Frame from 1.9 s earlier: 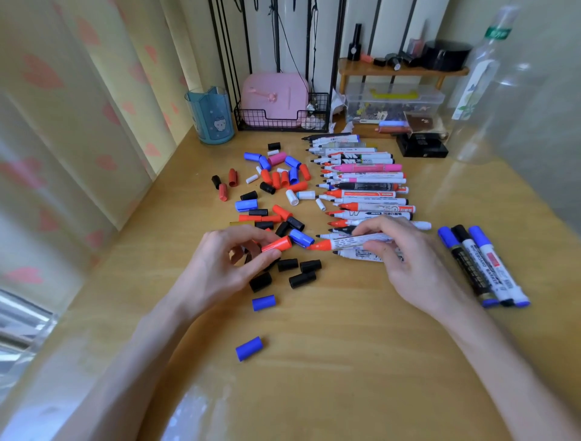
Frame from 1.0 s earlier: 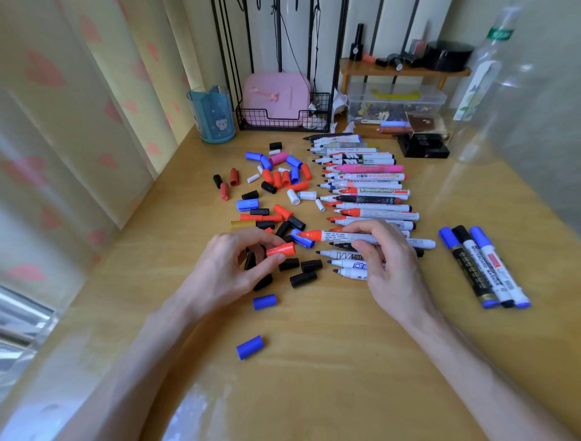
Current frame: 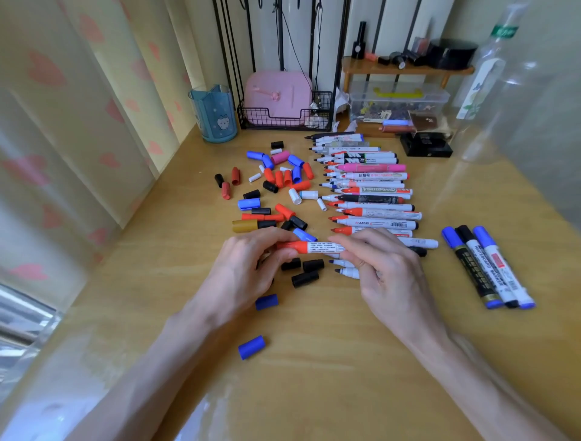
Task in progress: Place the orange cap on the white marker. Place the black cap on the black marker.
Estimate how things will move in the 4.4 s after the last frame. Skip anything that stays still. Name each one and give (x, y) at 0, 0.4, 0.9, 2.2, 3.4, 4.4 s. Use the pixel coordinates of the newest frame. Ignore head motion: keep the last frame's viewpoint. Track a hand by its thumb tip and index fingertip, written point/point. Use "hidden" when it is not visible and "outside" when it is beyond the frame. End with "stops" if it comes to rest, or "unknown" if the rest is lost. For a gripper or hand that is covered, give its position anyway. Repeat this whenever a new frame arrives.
orange marker cap: (289, 247) (305, 237) (445, 223) (439, 234) stops
white marker with orange tip: (340, 248) (363, 253) (471, 242) (451, 272) stops
black marker: (361, 247) (361, 247) (361, 247) (359, 242) (344, 250) (338, 248)
black marker cap: (305, 278) (305, 278) (305, 278) (305, 278) (292, 249) (289, 251)
left hand: (292, 247)/(295, 241) (307, 242)/(310, 231) (327, 246)/(334, 230) (296, 274)/(291, 261) (300, 254)/(298, 244) (295, 253)/(296, 253)
right hand: (362, 252)/(336, 234) (332, 253)/(338, 243) (445, 243)/(459, 245) (360, 249)/(360, 240) (353, 253)/(346, 243) (364, 244)/(348, 237)

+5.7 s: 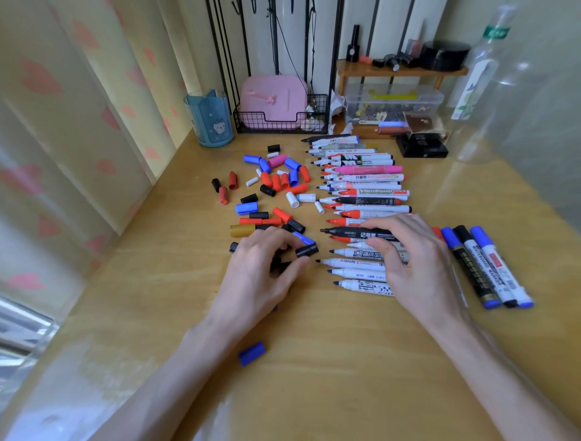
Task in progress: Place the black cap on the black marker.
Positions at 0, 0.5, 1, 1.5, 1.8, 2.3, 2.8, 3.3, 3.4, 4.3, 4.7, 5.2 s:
black marker: (365, 234) (347, 246) (341, 251) (365, 228) (363, 233) (356, 242) (352, 243) (338, 250) (338, 252) (333, 257) (341, 253) (359, 246)
short black marker cap: (307, 250) (306, 249) (301, 250) (293, 255) (310, 279) stops
long gray-black marker cap: hidden hidden hidden hidden hidden (251, 262) (249, 269) (278, 252) (282, 254) (291, 250) (289, 243) (262, 239)
left hand: (307, 257)/(298, 248) (305, 255)/(302, 244) (304, 251)/(305, 244) (293, 257)/(297, 251) (307, 282)/(309, 266) (266, 264)/(247, 258) (259, 274)/(244, 267) (284, 262)/(274, 249) (287, 265)/(279, 251) (297, 258)/(298, 242) (291, 252)/(292, 236) (271, 248)/(268, 234)
right hand: (376, 239)/(366, 227) (363, 248)/(348, 237) (362, 253)/(347, 238) (382, 235)/(373, 218) (374, 239)/(363, 223) (365, 244)/(354, 230) (361, 246)/(351, 233) (348, 251)/(338, 240) (349, 252)/(337, 241) (339, 259)/(332, 246) (333, 268)/(332, 231) (347, 256)/(348, 236)

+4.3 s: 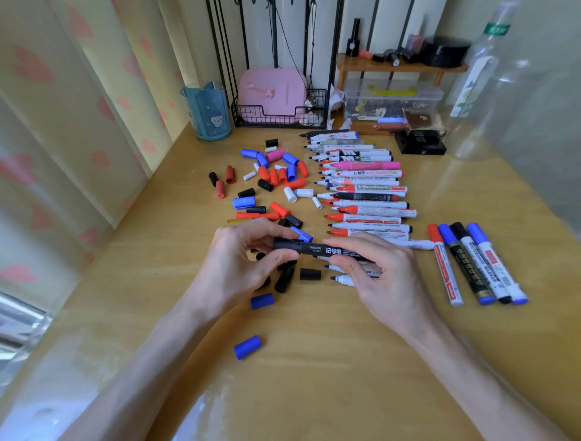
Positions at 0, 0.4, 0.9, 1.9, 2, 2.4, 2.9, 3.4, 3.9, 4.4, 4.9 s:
black marker: (330, 252) (338, 248) (357, 242) (346, 244) (343, 245) (335, 254) (332, 253) (351, 239) (353, 239) (354, 231) (344, 244)
long gray-black marker cap: (288, 245) (286, 238) (259, 233) (273, 246) (276, 247) (289, 254) (287, 253) hidden hidden hidden hidden
long black marker cap: (280, 240) (280, 240) (280, 240) (280, 240) (280, 240) (280, 240) (280, 240) (280, 240) (282, 242) (287, 224) (298, 242)
left hand: (294, 253)/(295, 236) (288, 246)/(289, 230) (268, 242)/(265, 228) (278, 256)/(272, 248) (279, 257)/(279, 248) (294, 257)/(296, 247) (289, 255)/(294, 253) (260, 256)/(264, 249) (287, 242)/(276, 235) (286, 233)/(287, 217) (300, 246)/(305, 236)
right hand: (336, 254)/(329, 241) (330, 263)/(330, 226) (344, 251)/(345, 231) (340, 252)/(337, 234) (341, 253)/(337, 237) (331, 259)/(326, 245) (332, 259)/(324, 245) (351, 245)/(347, 230) (349, 245)/(346, 229) (355, 239)/(352, 221) (345, 249)/(341, 231)

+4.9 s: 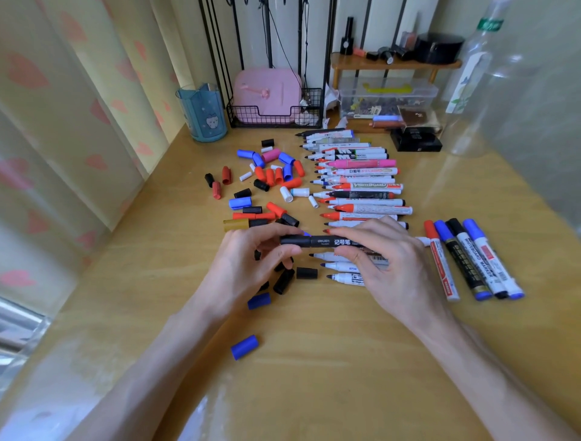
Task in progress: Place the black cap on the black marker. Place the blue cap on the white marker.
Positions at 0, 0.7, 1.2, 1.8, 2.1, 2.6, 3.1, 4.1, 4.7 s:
black marker: (338, 242) (346, 243) (471, 229) (507, 255) (503, 250) (506, 252) (510, 263) stops
long black marker cap: (293, 241) (299, 238) (453, 202) (491, 229) (490, 229) (493, 233) (485, 227) stops
white marker with blue end: (348, 267) (348, 267) (348, 267) (348, 267) (348, 267) (348, 267) (348, 267) (366, 261) (360, 224)
left hand: (296, 245)/(301, 235) (302, 240)/(310, 231) (352, 246)/(359, 231) (398, 262)/(402, 250) (373, 255)/(379, 240) (324, 248)/(329, 232) (307, 250)/(316, 233) (289, 258)/(294, 245) (294, 236)/(302, 220)
right hand: (340, 247)/(336, 229) (341, 248)/(338, 235) (459, 229)/(463, 226) (504, 241)/(504, 240) (493, 238)/(501, 234) (466, 236)/(476, 225) (374, 280)/(383, 272) (371, 271)/(374, 261) (365, 226)/(365, 222)

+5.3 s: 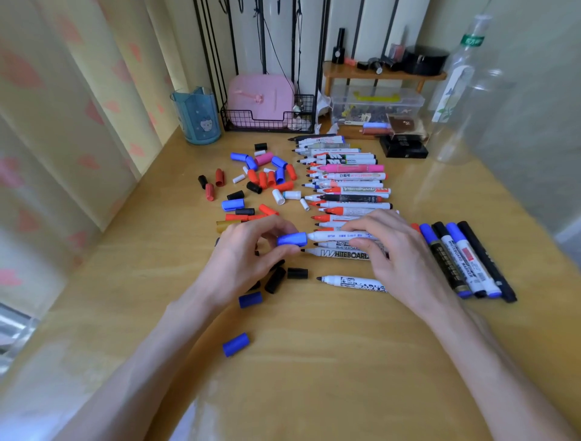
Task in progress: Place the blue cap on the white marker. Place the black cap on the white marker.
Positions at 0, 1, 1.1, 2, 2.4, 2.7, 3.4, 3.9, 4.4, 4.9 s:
white marker with blue end: (345, 235) (347, 229) (346, 229) (344, 224) (339, 236) (338, 234) (335, 228) (339, 249) (352, 246) (345, 251)
black marker cap: (281, 222) (281, 222) (281, 222) (293, 224) (297, 236) (297, 233) (289, 224) (300, 238) (318, 239) (316, 246)
left hand: (297, 246)/(292, 238) (284, 247)/(284, 234) (280, 242)/(279, 228) (293, 230)/(291, 223) (299, 241)/(301, 231) (300, 237)/(303, 227) (289, 230)/(289, 218) (310, 246)/(311, 234) (320, 248)/(323, 230) (314, 237)/(309, 244)
right hand: (357, 239)/(347, 231) (362, 236)/(348, 223) (361, 236)/(347, 223) (360, 231)/(348, 218) (351, 238)/(336, 225) (350, 237)/(336, 221) (346, 238)/(353, 217) (325, 252)/(327, 241) (341, 247)/(342, 239) (338, 252)/(340, 243)

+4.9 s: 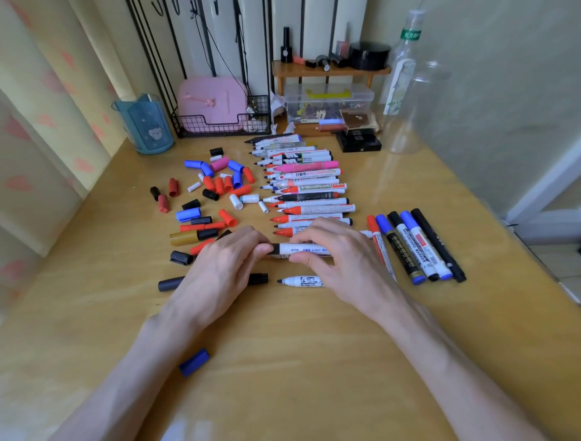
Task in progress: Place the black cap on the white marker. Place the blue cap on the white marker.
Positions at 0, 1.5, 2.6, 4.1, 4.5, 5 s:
white marker with blue end: (308, 249) (301, 242) (311, 236) (298, 244) stops
blue marker cap: (193, 362) (193, 362) (193, 362) (256, 245) stops
left hand: (266, 241)/(265, 248) (259, 250)/(265, 236) (213, 256)/(212, 254) (263, 250)/(262, 241) (267, 247)/(268, 237) (267, 242)/(269, 239)
right hand: (294, 252)/(297, 243) (301, 244)/(291, 231) (309, 241)/(302, 227) (297, 246)/(287, 230) (297, 244)/(288, 230) (300, 242)/(288, 230)

